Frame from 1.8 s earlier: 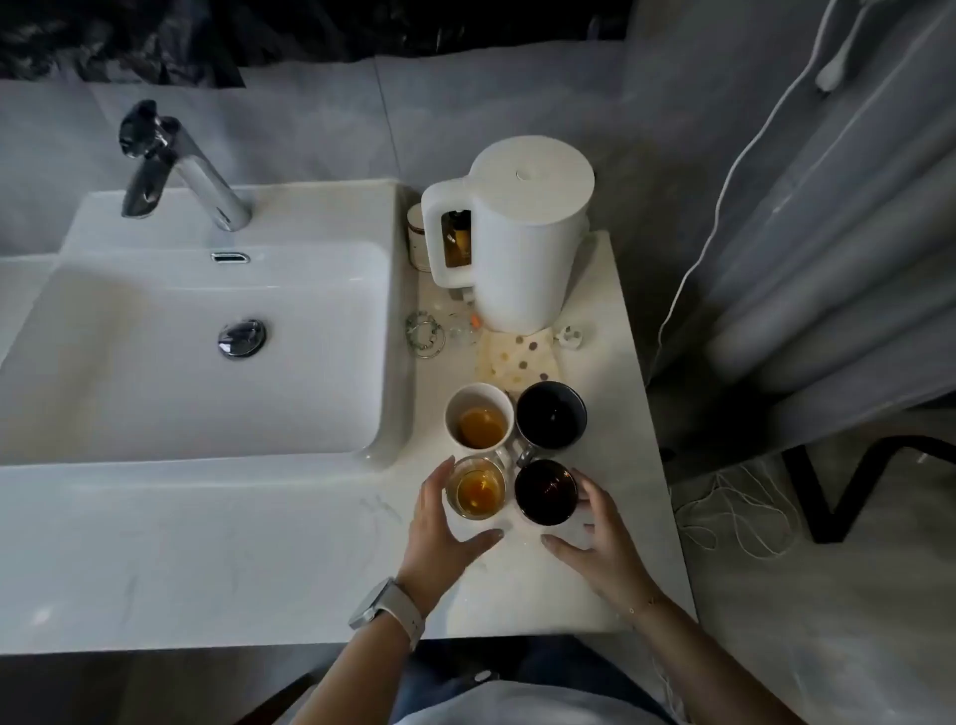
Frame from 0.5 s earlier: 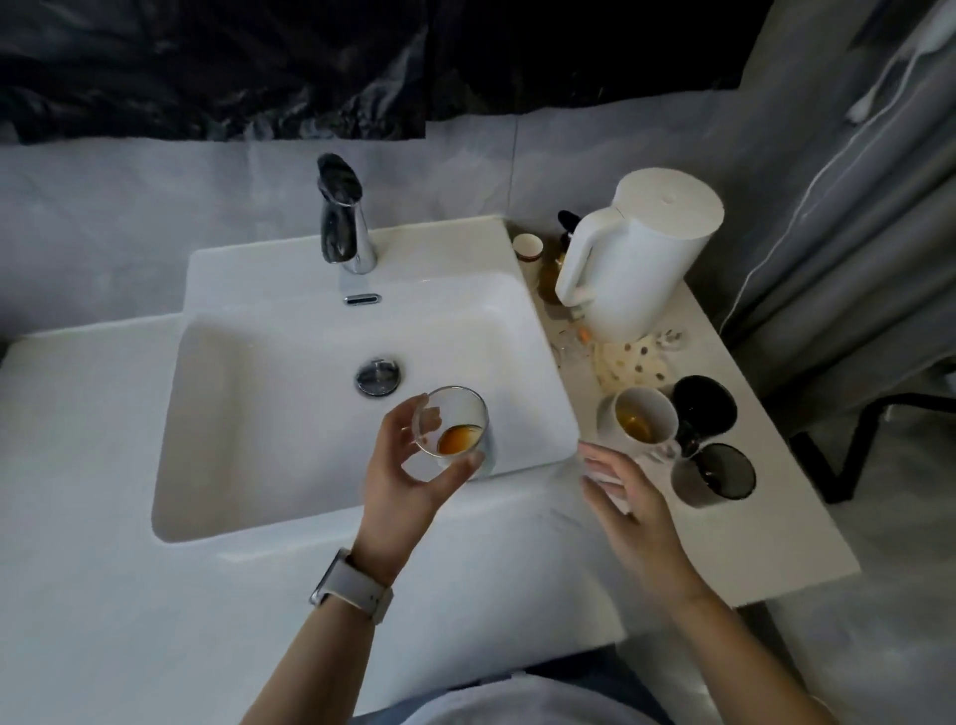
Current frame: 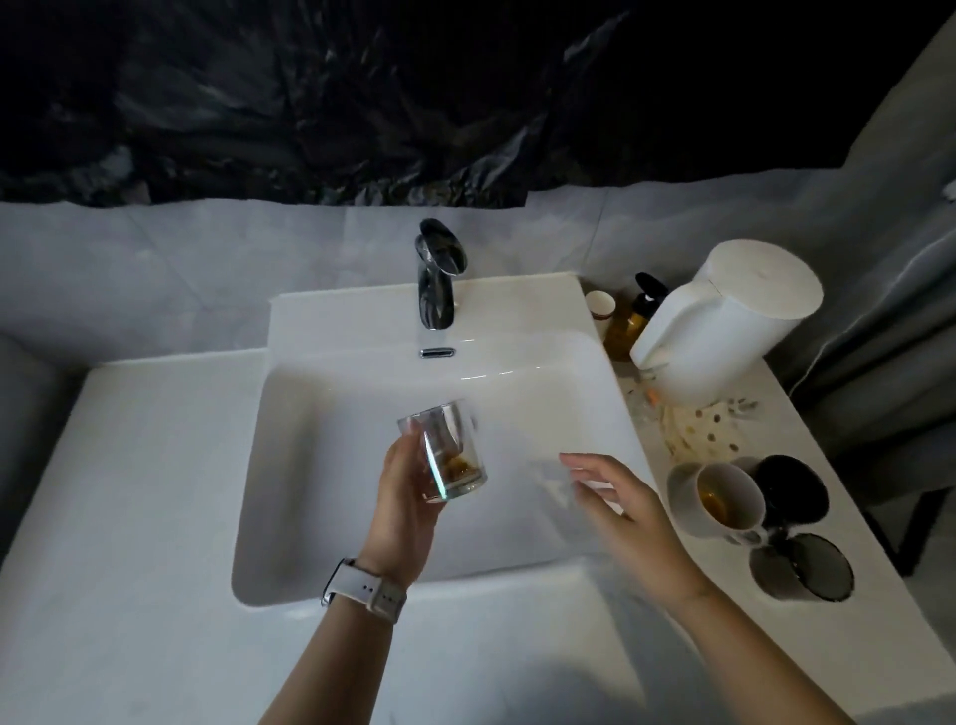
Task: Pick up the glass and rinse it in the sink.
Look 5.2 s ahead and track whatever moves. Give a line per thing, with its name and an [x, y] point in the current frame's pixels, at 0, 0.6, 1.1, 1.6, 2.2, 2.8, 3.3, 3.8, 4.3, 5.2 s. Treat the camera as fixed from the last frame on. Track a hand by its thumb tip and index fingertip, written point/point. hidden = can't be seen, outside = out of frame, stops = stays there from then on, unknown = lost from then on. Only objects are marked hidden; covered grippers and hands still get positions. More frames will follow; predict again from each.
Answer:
clear drinking glass: [445, 451] [420, 408] [434, 406] [436, 395] [451, 411] [484, 419] [452, 409] [445, 398] [450, 395] [426, 395]
cream spotted cloth: [705, 431] [705, 431] [705, 431] [705, 431] [705, 431] [676, 425] [680, 397] [560, 402] [514, 418] [495, 382]
left hand: [423, 420]/[451, 426] [396, 375]/[424, 386] [428, 378]/[419, 389] [434, 379]/[433, 376] [450, 383]/[449, 397] [486, 390]/[480, 404] [439, 383]/[451, 392] [423, 366]/[456, 375] [462, 407]/[447, 379] [390, 378]/[434, 385]
right hand: [571, 487]/[558, 463] [457, 250]/[455, 289] [450, 258]/[452, 280] [444, 234]/[443, 254] [607, 386]/[598, 382] [689, 421]/[694, 432] [686, 380]/[698, 385] [562, 376]/[554, 377] [482, 369]/[494, 402] [497, 339]/[493, 367]

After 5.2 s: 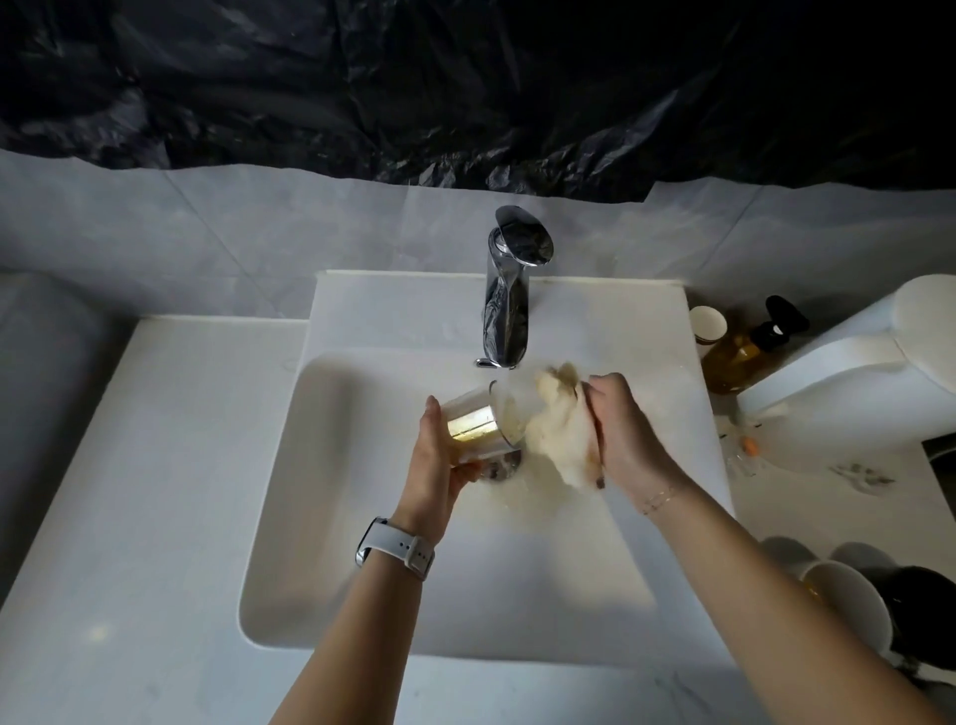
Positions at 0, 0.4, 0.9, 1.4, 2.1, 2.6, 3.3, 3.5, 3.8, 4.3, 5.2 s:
clear drinking glass: [478, 425] [487, 426] [501, 442] [491, 437] [503, 429] [514, 438] [504, 428] [490, 427] [463, 418] [510, 420] [506, 427]
cream spotted cloth: [565, 428] [530, 432] [514, 446] [491, 439] [509, 436] [516, 442] [509, 431] [542, 458] [561, 439] [542, 475] hidden
left hand: [438, 401]/[488, 411] [450, 397]/[500, 413] [473, 399]/[482, 418] [460, 398]/[493, 435] [475, 404]/[492, 388] [488, 397]/[503, 394] [476, 387]/[489, 391] [455, 386]/[472, 394] [421, 392]/[459, 400] [478, 396]/[495, 379] [524, 459]/[504, 406]
right hand: [577, 376]/[567, 411] [512, 425]/[508, 419] [491, 430]/[467, 433] [506, 453]/[496, 455] [491, 432]/[476, 424] [500, 427]/[477, 421] [493, 422]/[473, 410] [521, 449]/[492, 439] [575, 438]/[564, 442] [532, 413]/[532, 439] [528, 424]/[518, 434]

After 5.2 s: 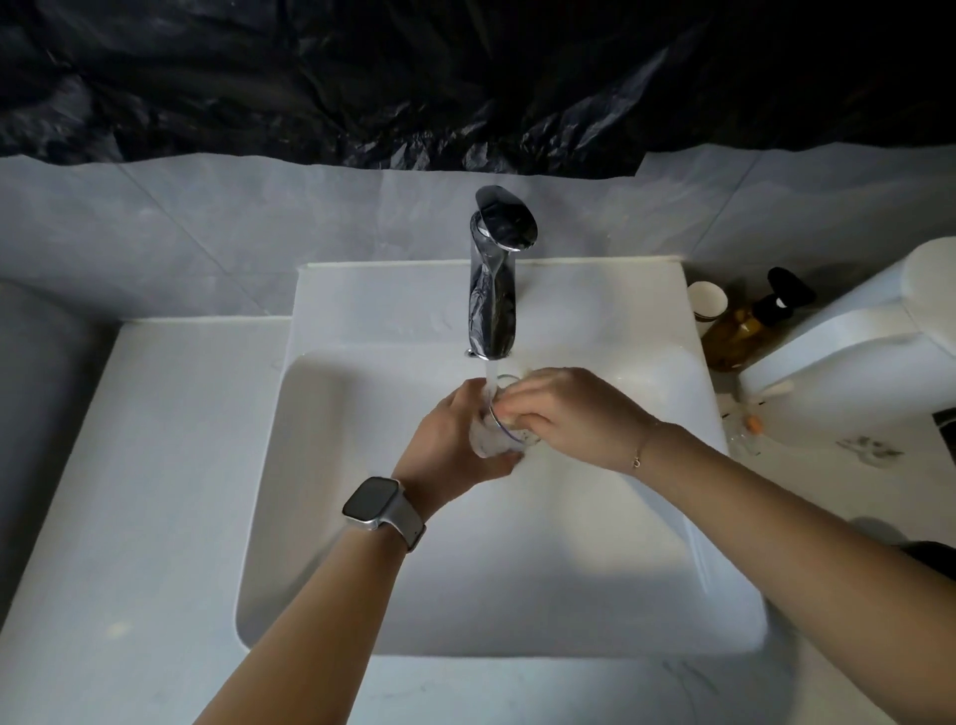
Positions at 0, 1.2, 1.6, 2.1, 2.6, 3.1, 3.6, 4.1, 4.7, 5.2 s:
clear drinking glass: [500, 420] [489, 436] [494, 432] [481, 435] [491, 451] [482, 428] [505, 428] [483, 411] [472, 402] [489, 404]
cream spotted cloth: hidden [544, 396] [527, 388] [536, 405] [545, 422] [533, 455] [506, 431] [492, 416] [543, 393] [577, 410]
left hand: [520, 452]/[497, 398] [505, 443]/[497, 426] [490, 400]/[524, 412] [478, 405]/[511, 415] [509, 439]/[495, 432] [451, 385]/[487, 420] [468, 390]/[498, 411] [450, 375]/[466, 388] [448, 374]/[482, 396] [460, 380]/[500, 401]
right hand: [522, 417]/[511, 428] [554, 389]/[541, 382] [520, 427]/[513, 398] [491, 406]/[481, 388] [517, 387]/[509, 394] [480, 410]/[482, 433] [503, 445]/[476, 416] [480, 405]/[462, 412] [542, 387]/[522, 371] [578, 401]/[563, 381]

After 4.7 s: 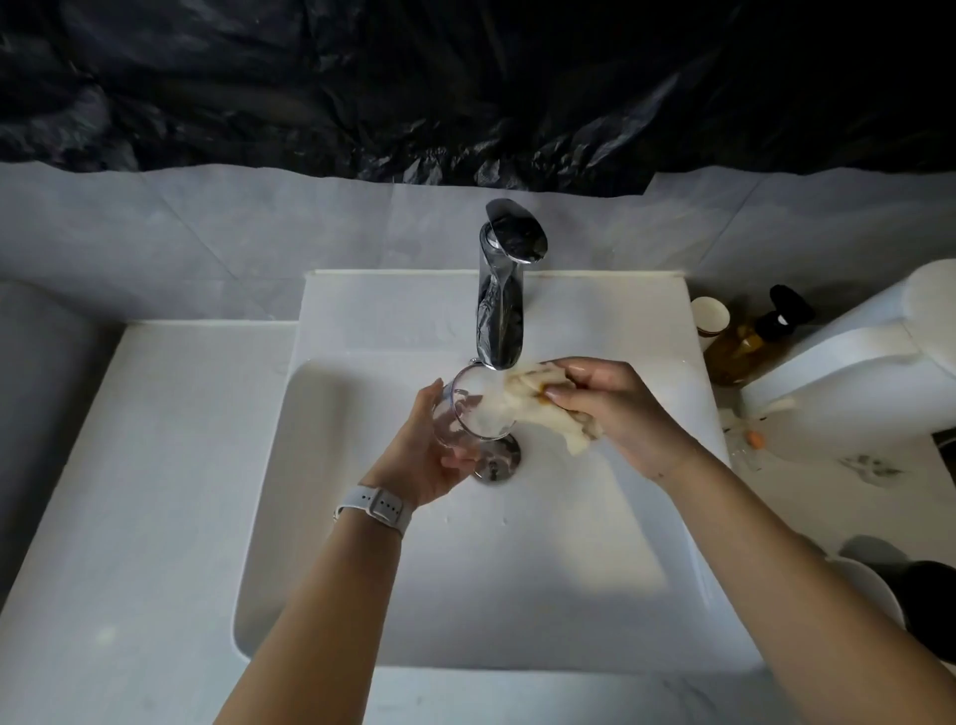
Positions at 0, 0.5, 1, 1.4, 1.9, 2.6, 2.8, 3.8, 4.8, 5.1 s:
clear drinking glass: [475, 411] [492, 413] [506, 447] [494, 440] [506, 440] [493, 423] [498, 430] [497, 441] [489, 439] [481, 428]
cream spotted cloth: [547, 404] [580, 422] [511, 453] [521, 457] [569, 472] [566, 438] [503, 419] [514, 417] [515, 468] [537, 412]
left hand: [452, 383]/[485, 406] [464, 389]/[503, 411] [480, 412]/[491, 425] [473, 409]/[473, 412] [507, 431]/[494, 402] [465, 372]/[499, 383] [485, 385]/[524, 404] [479, 394]/[507, 410] [455, 403]/[461, 449] [442, 403]/[469, 420]
right hand: [546, 397]/[527, 382] [582, 413]/[567, 393] [498, 442]/[481, 441] [501, 430]/[479, 442] [544, 422]/[527, 426] [546, 425]/[547, 423] [516, 419]/[505, 407] [526, 416]/[509, 394] [510, 401]/[502, 402] [517, 438]/[524, 399]

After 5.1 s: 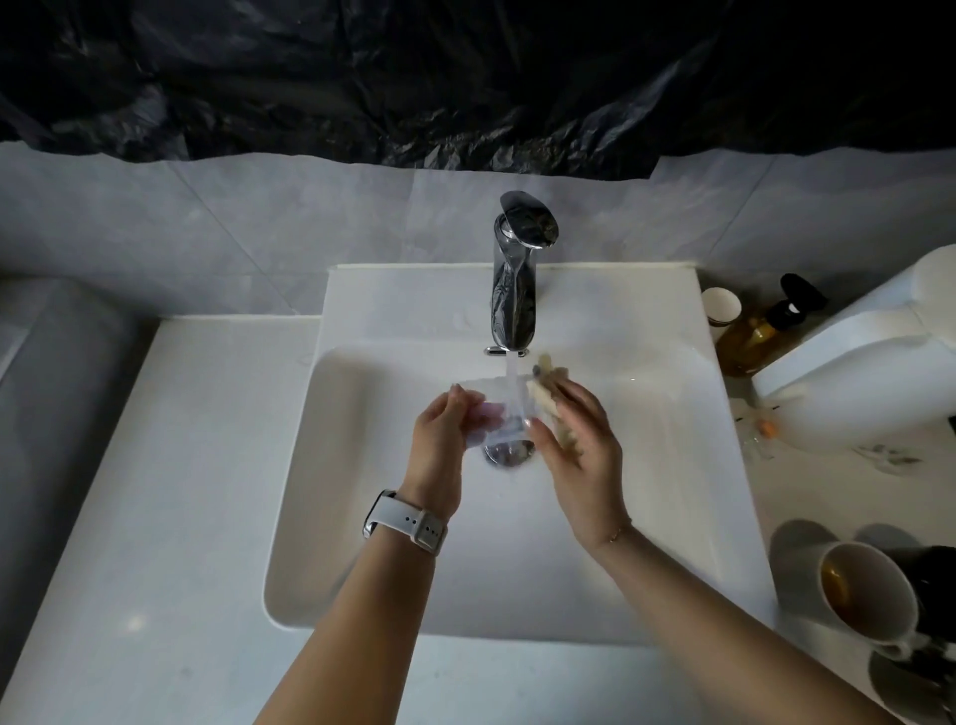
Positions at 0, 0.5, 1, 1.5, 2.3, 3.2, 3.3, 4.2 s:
clear drinking glass: [496, 411] [494, 431] [498, 421] [497, 419] [483, 393] [501, 433] [510, 431] [508, 409]
cream spotted cloth: [550, 395] [521, 391] [495, 388] [528, 446] [511, 382] hidden hidden [537, 468]
left hand: [458, 388]/[484, 403] [465, 412]/[486, 427] [466, 399]/[485, 416] [471, 389]/[491, 420] [437, 366]/[454, 399] [463, 424]/[468, 434] [468, 425]/[474, 438] [486, 365]/[486, 407]
right hand: [530, 420]/[537, 382] [501, 440]/[475, 421] [503, 388]/[490, 390] [521, 391]/[514, 402] [515, 399]/[520, 359] [507, 419]/[501, 414] [525, 393]/[526, 396] [537, 395]/[499, 413]

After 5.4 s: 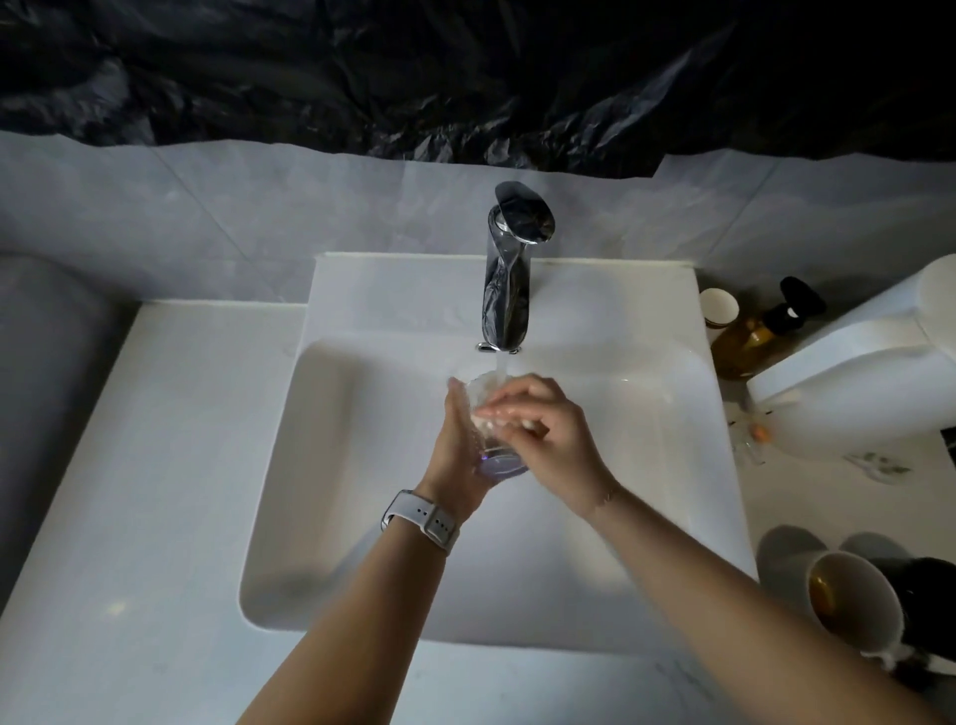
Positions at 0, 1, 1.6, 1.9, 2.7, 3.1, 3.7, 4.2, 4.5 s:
clear drinking glass: [497, 426] [476, 409] [491, 407] [489, 413] [441, 398] [441, 410] [415, 411] [350, 270] [362, 273]
cream spotted cloth: [490, 420] [485, 405] [529, 411] [487, 411] [573, 461] [509, 482] [489, 437] [478, 409] [510, 420]
left hand: [456, 376]/[522, 400] [464, 380]/[494, 399] [466, 378]/[502, 394] [461, 382]/[493, 398] [468, 406]/[438, 339] [401, 392]/[434, 382] [436, 444]/[412, 401] [386, 287]/[334, 266] [398, 289]/[347, 267]
right hand: [493, 422]/[475, 411] [496, 408]/[515, 425] [527, 407]/[518, 387] [513, 410]/[521, 430] [573, 432]/[544, 423] [495, 411]/[478, 442] [457, 364]/[451, 395] [468, 387]/[461, 382] [502, 371]/[491, 396]

